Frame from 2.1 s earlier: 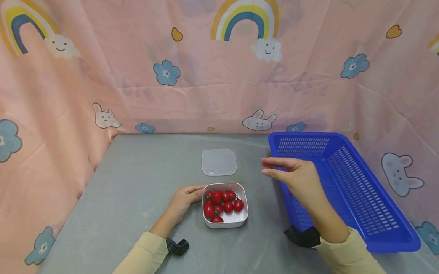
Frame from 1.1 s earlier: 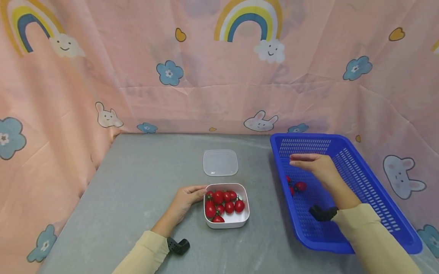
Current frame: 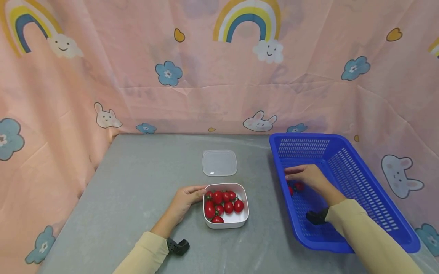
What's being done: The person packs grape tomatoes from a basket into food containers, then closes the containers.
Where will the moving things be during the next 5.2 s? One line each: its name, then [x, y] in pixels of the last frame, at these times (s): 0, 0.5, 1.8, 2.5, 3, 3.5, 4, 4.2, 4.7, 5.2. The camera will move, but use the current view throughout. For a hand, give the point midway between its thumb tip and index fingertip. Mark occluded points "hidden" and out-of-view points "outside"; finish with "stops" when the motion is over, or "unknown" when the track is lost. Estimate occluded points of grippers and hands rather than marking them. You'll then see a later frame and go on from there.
red grape tomato: [287, 179] [287, 173] [261, 172] [242, 185] [231, 201] [228, 202] [226, 209] [229, 217] stops
right hand: [289, 173] [292, 172] [269, 168] [250, 183] [237, 197] [234, 200] [234, 201] [234, 201] [238, 193] [261, 171]

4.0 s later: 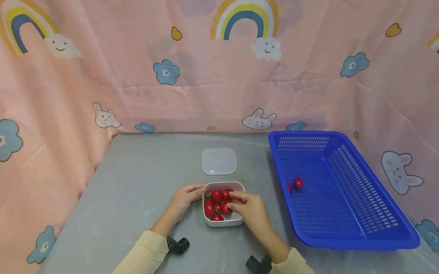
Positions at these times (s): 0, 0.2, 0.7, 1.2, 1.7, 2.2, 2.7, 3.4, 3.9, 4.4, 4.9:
red grape tomato: [298, 183] [298, 183] [298, 183] [298, 183] [298, 183] [298, 183] [298, 183] [298, 183] [299, 182] [301, 170] [289, 168]
right hand: [233, 199] [233, 199] [237, 191] [259, 169] [287, 154] [299, 159] [305, 164] [302, 172] [300, 180] [304, 168] [295, 163]

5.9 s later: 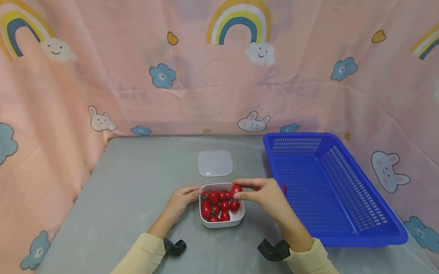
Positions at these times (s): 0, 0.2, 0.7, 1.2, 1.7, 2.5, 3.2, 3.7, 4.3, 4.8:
red grape tomato: [236, 191] [230, 197] [224, 203] [222, 205] stops
right hand: [240, 186] [235, 191] [228, 199] [225, 202] [226, 201] [265, 171] [294, 164] [291, 172] [287, 181] [286, 186]

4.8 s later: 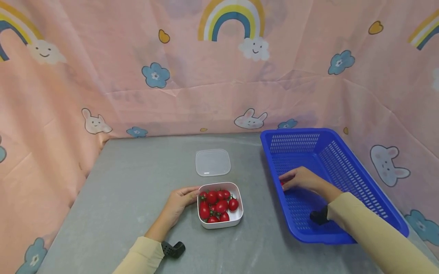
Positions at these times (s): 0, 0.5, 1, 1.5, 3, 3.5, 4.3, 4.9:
red grape tomato: [283, 183] [288, 163] [264, 167] [242, 173] [228, 195] stops
left hand: [207, 190] [207, 190] [207, 190] [207, 190] [207, 190] [208, 190] [205, 177] [204, 159]
right hand: [284, 184] [290, 160] [269, 162] [247, 169] [231, 190] [232, 186] [234, 148] [238, 154]

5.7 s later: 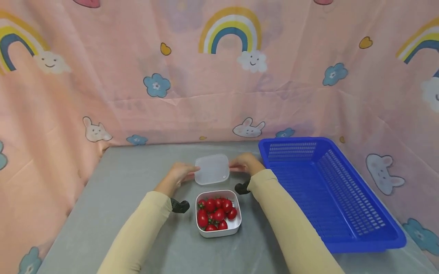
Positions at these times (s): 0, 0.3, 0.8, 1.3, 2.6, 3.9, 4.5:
translucent plastic lid: [212, 169] [210, 166] [212, 168] [213, 169] [217, 193] [217, 209] hidden
left hand: [203, 167] [200, 164] [199, 166] [201, 169] [203, 195] [202, 202] unknown
right hand: [235, 163] [234, 161] [237, 160] [240, 164] [242, 188] [243, 206] unknown

